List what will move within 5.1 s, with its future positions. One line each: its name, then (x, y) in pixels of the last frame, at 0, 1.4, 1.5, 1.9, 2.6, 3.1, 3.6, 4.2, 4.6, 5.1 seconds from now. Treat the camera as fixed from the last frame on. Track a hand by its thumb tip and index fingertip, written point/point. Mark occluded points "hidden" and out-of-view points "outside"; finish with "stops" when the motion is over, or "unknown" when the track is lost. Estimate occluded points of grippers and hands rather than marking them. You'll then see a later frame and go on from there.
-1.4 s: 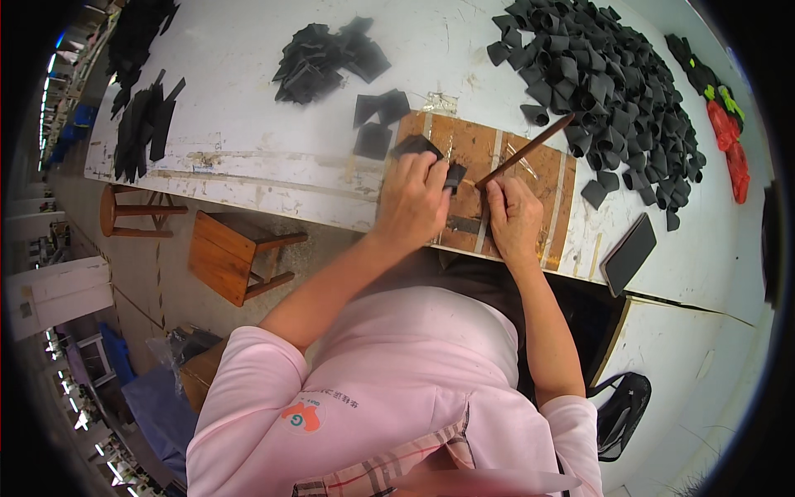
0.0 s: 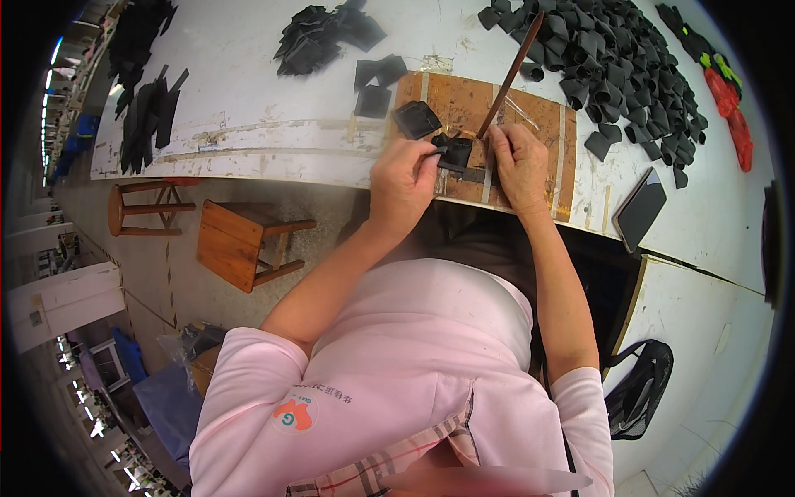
small black fabric sleeve: (455, 153) (495, 223) (493, 223) (489, 217) (476, 187) (486, 162) (496, 127) (508, 54) (536, 56) (498, 28)
left hand: (434, 159)/(434, 152) (479, 207)/(482, 200) (478, 206)/(481, 199) (468, 203)/(470, 202) (460, 188)/(459, 186) (479, 159)/(470, 142) (474, 116)/(474, 91) (474, 40)/(483, 34) (519, 50)/outside (457, 10)/(469, 3)
right hand: (498, 130)/(501, 137) (501, 186)/(491, 185) (500, 184)/(492, 185) (498, 182)/(489, 181) (491, 182)/(507, 165) (499, 165)/(501, 161) (514, 118)/(507, 141) (532, 29)/(524, 60) (556, 52)/(557, 61) (513, 54)/(529, 45)

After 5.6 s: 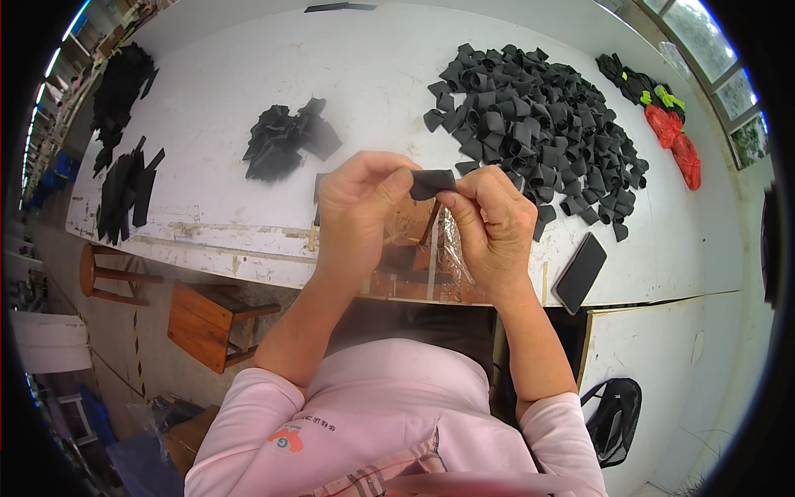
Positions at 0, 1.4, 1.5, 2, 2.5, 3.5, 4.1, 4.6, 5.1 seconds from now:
small black fabric sleeve: (397, 257) (413, 262) (438, 279) (467, 291) (462, 295) (446, 279) (435, 267) (440, 251) (437, 173)
left hand: (404, 174)/(412, 168) (404, 261)/(404, 257) (419, 270)/(424, 269) (436, 283)/(444, 280) (443, 288)/(445, 286) (432, 277)/(433, 277) (424, 259)/(425, 251) (419, 233)/(425, 222) (410, 164)/(417, 159)
right hand: (443, 197)/(453, 196) (450, 267)/(447, 268) (450, 264)/(450, 260) (471, 270)/(464, 275) (465, 274)/(460, 280) (461, 267)/(460, 269) (442, 268)/(446, 261) (463, 236)/(454, 254) (458, 152)/(451, 176)

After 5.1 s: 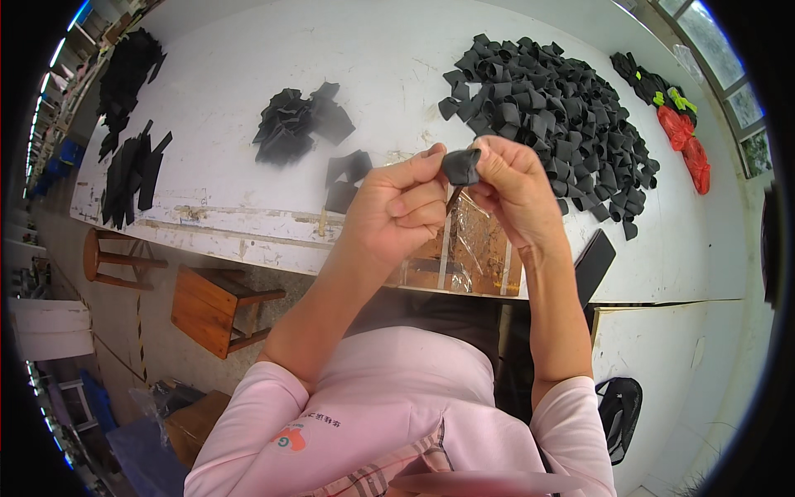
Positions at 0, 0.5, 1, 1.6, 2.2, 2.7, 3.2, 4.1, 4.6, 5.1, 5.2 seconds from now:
small black fabric sleeve: (461, 166) (470, 182) (473, 171) (448, 156) (457, 169) hidden hidden hidden hidden hidden hidden
small black fabric sleeve: hidden hidden hidden hidden hidden (383, 217) (457, 260) (444, 245) (444, 242) (474, 156) (465, 162)
left hand: (430, 154)/(438, 150) (454, 173)/(451, 135) (459, 163)/(472, 153) (405, 136)/(427, 131) (425, 162)/(431, 161) (373, 243)/(378, 235) (428, 248)/(433, 248) (435, 248)/(434, 248) (436, 247)/(438, 235) (436, 155)/(444, 138) (438, 150)/(449, 138)
right hand: (481, 145)/(473, 169) (487, 166)/(487, 173) (461, 185)/(485, 197) (466, 176)/(479, 179) (475, 185)/(494, 196) (506, 212)/(482, 221) (456, 238)/(450, 239) (446, 253)/(450, 245) (460, 240)/(457, 245) (497, 148)/(488, 179) (484, 150)/(474, 180)

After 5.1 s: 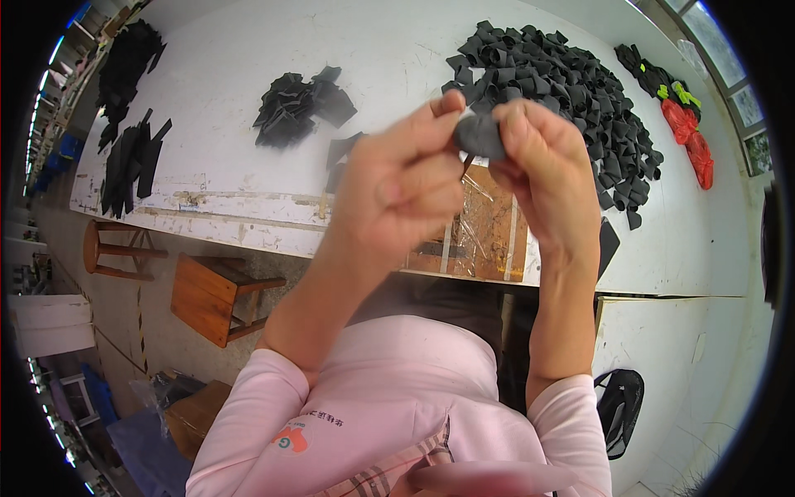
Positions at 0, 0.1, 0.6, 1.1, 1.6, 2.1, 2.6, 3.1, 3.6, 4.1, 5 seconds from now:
small black fabric sleeve: (479, 134) (470, 141) (490, 151) (484, 153) (463, 144) (470, 135) (475, 142) (512, 136) (486, 145) (485, 146) hidden
small black fabric sleeve: (337, 150) (337, 150) (337, 150) (337, 150) (337, 150) (337, 150) (337, 150) (337, 150) (337, 150) (337, 150) (395, 175)
left hand: (442, 130)/(450, 112) (443, 126)/(455, 114) (481, 143)/(486, 119) (476, 129)/(479, 124) (426, 126)/(437, 127) (483, 138)/(487, 126) (468, 142)/(475, 139) (482, 135)/(490, 125) (475, 145)/(483, 136) (473, 145)/(482, 139) (382, 174)/(382, 176)
right hand: (504, 122)/(494, 155) (490, 126)/(480, 157) (479, 162)/(498, 138) (456, 166)/(487, 143) (478, 155)/(488, 154) (485, 153)/(484, 145) (485, 160)/(490, 155) (493, 156)/(497, 156) (485, 161)/(488, 153) (483, 162)/(489, 158) (467, 221)/(466, 202)

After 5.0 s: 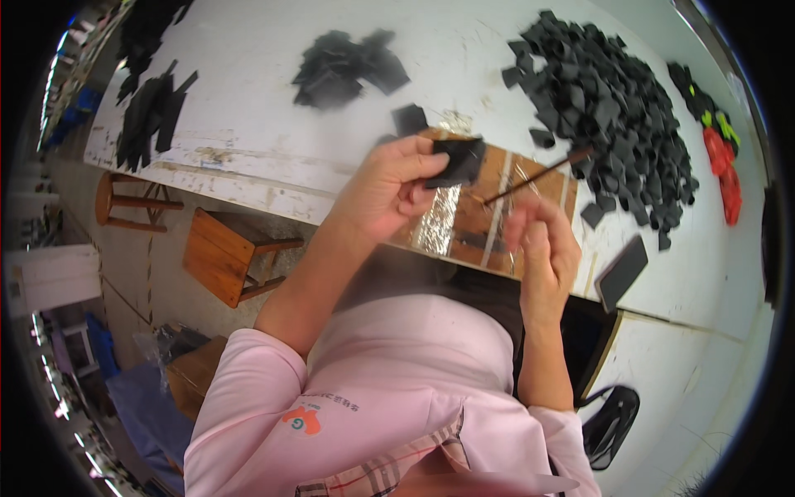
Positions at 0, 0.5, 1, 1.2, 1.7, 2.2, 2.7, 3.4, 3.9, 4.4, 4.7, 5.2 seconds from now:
small black fabric sleeve: (456, 162) (522, 223) (514, 226) (514, 237) (527, 252) (534, 251) (515, 246) (498, 225) (523, 189) (530, 165) (544, 175) (514, 161)
left hand: (438, 157)/(438, 159) (473, 210)/(481, 202) (501, 223)/(501, 221) (505, 228)/(505, 228) (508, 243)/(507, 242) (527, 247)/(532, 245) (511, 244)/(511, 243) (499, 233)/(500, 215) (516, 166)/(531, 152) (532, 144)/(532, 111) (567, 167)/(578, 149) (511, 131)/(520, 130)
right hand: (526, 225)/(526, 202) (526, 241)/(536, 237) (525, 249)/(532, 246) (537, 252)/(542, 224) (549, 244)/(543, 230) (554, 229)/(539, 232) (519, 231)/(522, 223) (510, 227)/(509, 229) (571, 169)/(552, 185) (570, 140)/(552, 165) (559, 183)/(576, 156) (544, 171)/(553, 162)

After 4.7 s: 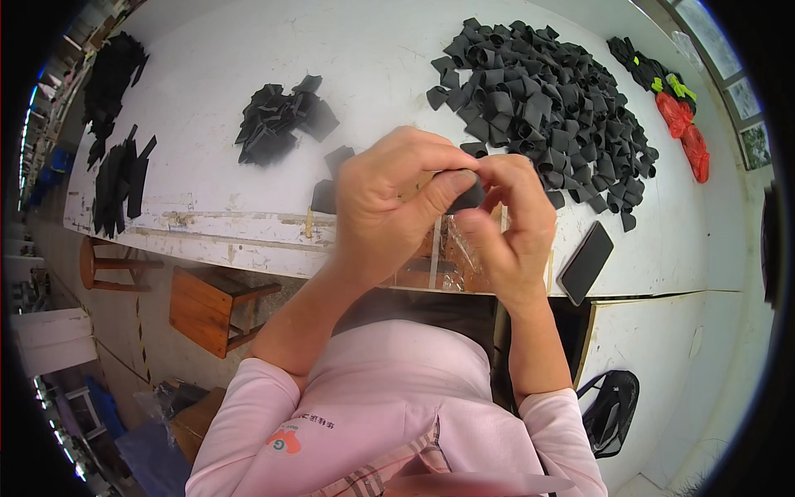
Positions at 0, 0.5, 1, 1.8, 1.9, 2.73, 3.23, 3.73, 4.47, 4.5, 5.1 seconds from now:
small black fabric sleeve: (466, 191) (437, 184) (512, 127) (455, 128) stops
small black fabric sleeve: (324, 196) (324, 196) (361, 207) (428, 228) (434, 232) (423, 230) (455, 216) (447, 170) (434, 155) (427, 151) (438, 167)
left hand: (465, 184)/(473, 164) (402, 164)/(416, 159) (373, 158)/(377, 146) (393, 244)/(394, 224) (394, 237)/(400, 222) (407, 221)/(406, 213) (428, 195)/(436, 187) (412, 152)/(421, 145) (400, 145)/(408, 136) (387, 142)/(397, 132) (410, 154)/(415, 139)
right hand: (460, 201)/(477, 170) (449, 191)/(456, 182) (510, 142)/(503, 148) (433, 220)/(419, 221) (438, 221)/(426, 222) (433, 237)/(437, 225) (479, 198)/(464, 221) (467, 145)/(456, 171) (450, 186)/(465, 172) (454, 184)/(467, 174) (468, 186)/(469, 166)

